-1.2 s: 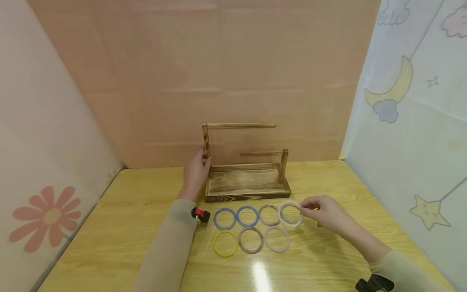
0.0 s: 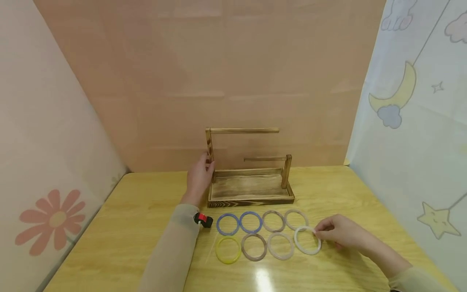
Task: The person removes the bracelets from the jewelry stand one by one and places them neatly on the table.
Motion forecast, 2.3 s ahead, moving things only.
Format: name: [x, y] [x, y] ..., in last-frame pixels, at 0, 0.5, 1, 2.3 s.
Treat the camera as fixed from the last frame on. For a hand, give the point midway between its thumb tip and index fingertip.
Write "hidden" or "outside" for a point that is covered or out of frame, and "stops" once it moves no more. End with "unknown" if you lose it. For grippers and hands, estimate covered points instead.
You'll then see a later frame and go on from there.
right hand: [320, 238] [321, 242] [321, 243] [311, 220]

